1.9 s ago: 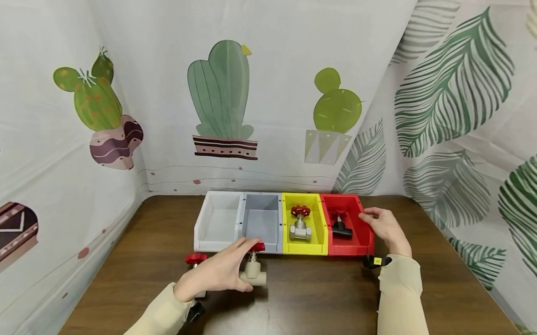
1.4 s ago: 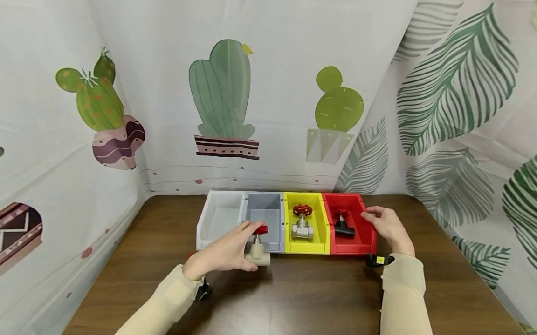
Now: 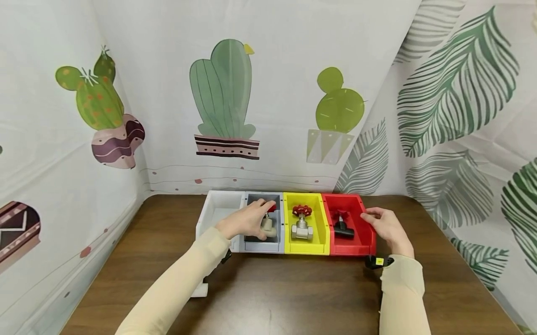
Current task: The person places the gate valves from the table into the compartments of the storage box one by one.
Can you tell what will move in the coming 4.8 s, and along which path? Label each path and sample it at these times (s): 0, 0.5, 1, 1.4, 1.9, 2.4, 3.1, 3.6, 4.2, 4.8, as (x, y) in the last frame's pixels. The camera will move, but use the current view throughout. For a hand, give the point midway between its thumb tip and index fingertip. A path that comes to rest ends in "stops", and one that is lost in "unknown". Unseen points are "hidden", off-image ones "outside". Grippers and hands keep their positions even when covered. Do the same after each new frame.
left hand: (274, 221) (274, 222) (274, 224) (272, 225) (273, 224) (277, 220) (272, 213) (264, 215) (242, 223) (220, 237)

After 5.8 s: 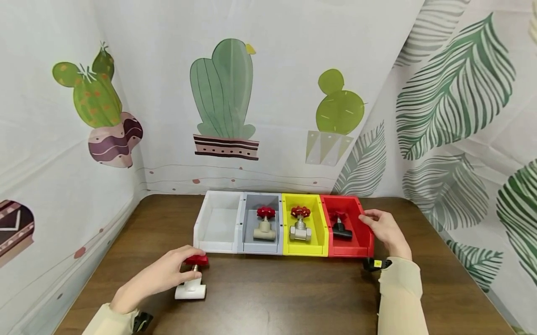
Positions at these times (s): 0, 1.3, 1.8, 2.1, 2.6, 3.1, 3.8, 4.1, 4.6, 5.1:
white gate valve with red handwheel: (193, 279) (195, 278) (195, 278) (197, 276) (198, 265) (203, 248) (212, 228) (217, 222) (224, 222) (227, 223)
left hand: (205, 266) (200, 276) (200, 277) (201, 274) (203, 263) (208, 247) (216, 228) (222, 222) (227, 219) (229, 220)

